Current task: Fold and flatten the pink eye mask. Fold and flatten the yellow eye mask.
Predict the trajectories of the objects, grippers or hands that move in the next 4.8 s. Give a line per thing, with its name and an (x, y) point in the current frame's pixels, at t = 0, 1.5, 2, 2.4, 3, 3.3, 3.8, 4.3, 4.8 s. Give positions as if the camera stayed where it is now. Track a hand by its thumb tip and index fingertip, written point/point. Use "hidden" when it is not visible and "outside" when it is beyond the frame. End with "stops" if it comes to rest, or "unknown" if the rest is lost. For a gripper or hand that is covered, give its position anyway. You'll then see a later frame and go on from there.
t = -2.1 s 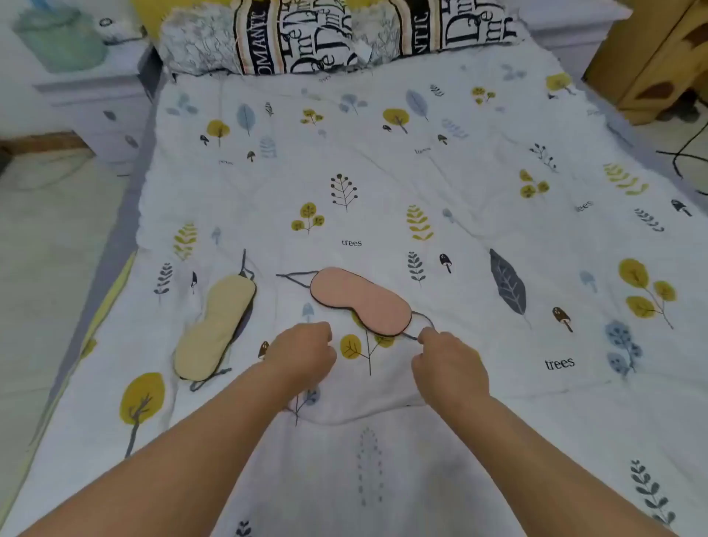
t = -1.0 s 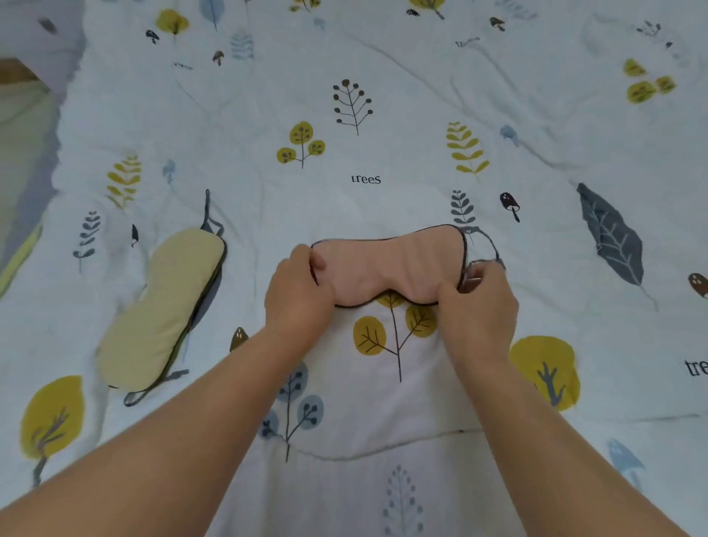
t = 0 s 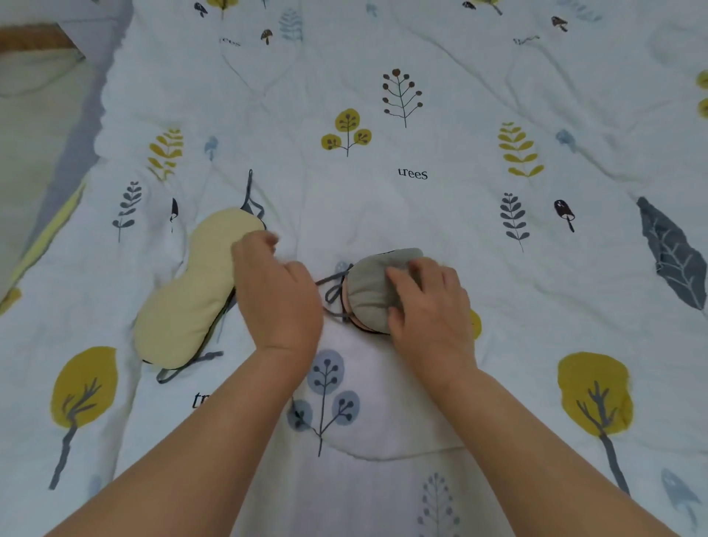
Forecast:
pink eye mask with grey back: (381, 288) (511, 368) (580, 466) (565, 470) (597, 460) stops
yellow eye mask with green back: (197, 288) (197, 288) (197, 288) (197, 288) (197, 288) (209, 279) (224, 280) (279, 321) (303, 374)
left hand: (277, 261)/(274, 238) (472, 344)/(468, 311) (554, 443)/(535, 410) (468, 398)/(460, 391) (186, 338)/(199, 344) (159, 334)/(139, 329) (170, 331)/(146, 332) (195, 340)/(179, 331) (235, 353)/(279, 389)
right hand: (400, 312)/(397, 276) (552, 362)/(555, 338) (627, 465)/(629, 457) (598, 424)/(593, 421) (322, 306)/(326, 305) (252, 260)/(256, 255) (255, 243)/(267, 233) (330, 300)/(338, 296) (319, 437)/(302, 428)

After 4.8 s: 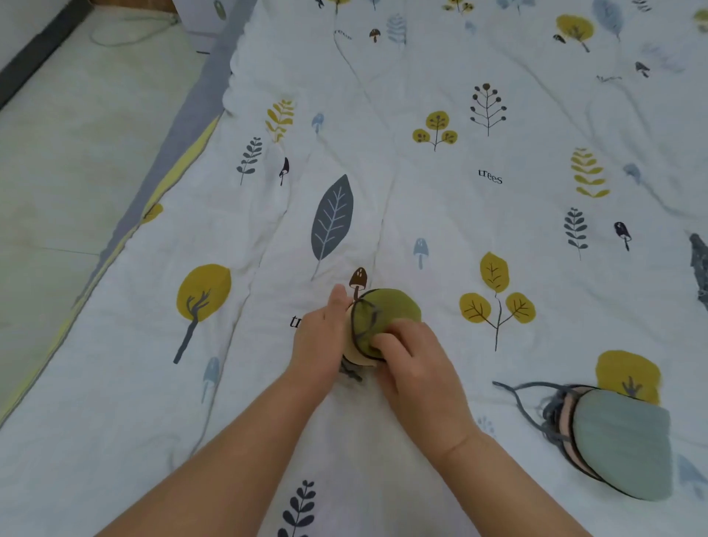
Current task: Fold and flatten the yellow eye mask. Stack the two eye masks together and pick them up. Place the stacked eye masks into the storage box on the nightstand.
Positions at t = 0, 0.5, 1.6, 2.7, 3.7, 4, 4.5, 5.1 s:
pink eye mask with grey back: (617, 441) (617, 441) (617, 441) (617, 441) outside hidden hidden hidden
yellow eye mask with green back: (383, 319) (363, 330) (379, 340) (597, 418) (675, 420) outside hidden hidden
left hand: (346, 284)/(370, 322) (296, 321)/(306, 291) (354, 325)/(346, 310) (588, 405)/(553, 383) outside/(677, 405) unknown
right hand: (396, 367)/(387, 355) (391, 336)/(381, 301) (404, 330)/(410, 323) (654, 423)/(669, 410) outside unknown

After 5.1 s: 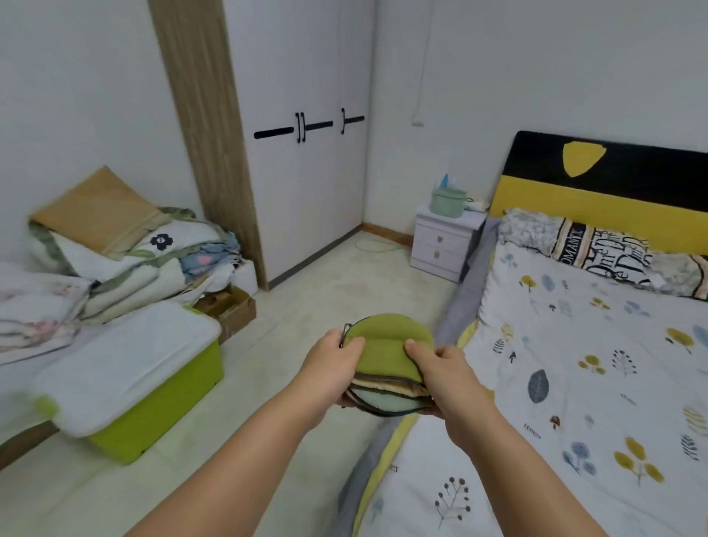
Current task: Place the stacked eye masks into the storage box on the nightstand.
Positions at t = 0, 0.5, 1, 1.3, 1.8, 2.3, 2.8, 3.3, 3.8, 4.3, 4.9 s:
pink eye mask with grey back: (387, 402) (316, 307) (299, 240) (296, 214) (330, 192) (365, 172) (394, 162) (427, 159) (444, 160) (449, 172) (447, 196)
yellow eye mask with green back: (387, 350) (321, 275) (308, 222) (309, 202) (340, 183) (373, 165) (401, 157) (432, 154) (448, 156) (453, 168) (450, 193)
left hand: (359, 337)/(364, 344) (299, 264)/(306, 271) (294, 212)/(297, 215) (297, 194)/(302, 196) (331, 176)/(336, 182) (364, 161)/(368, 164) (395, 153)/(398, 155) (426, 151)/(429, 153) (443, 154)/(444, 154) (448, 165)/(449, 168) (446, 190)/(444, 193)
right hand: (406, 336)/(414, 355) (336, 265)/(342, 278) (321, 216)/(326, 226) (318, 198)/(322, 206) (348, 179)/(350, 185) (379, 162)/(381, 166) (407, 152)/(408, 159) (438, 150)/(440, 156) (453, 153)/(455, 159) (458, 165)/(460, 171) (455, 191)/(456, 196)

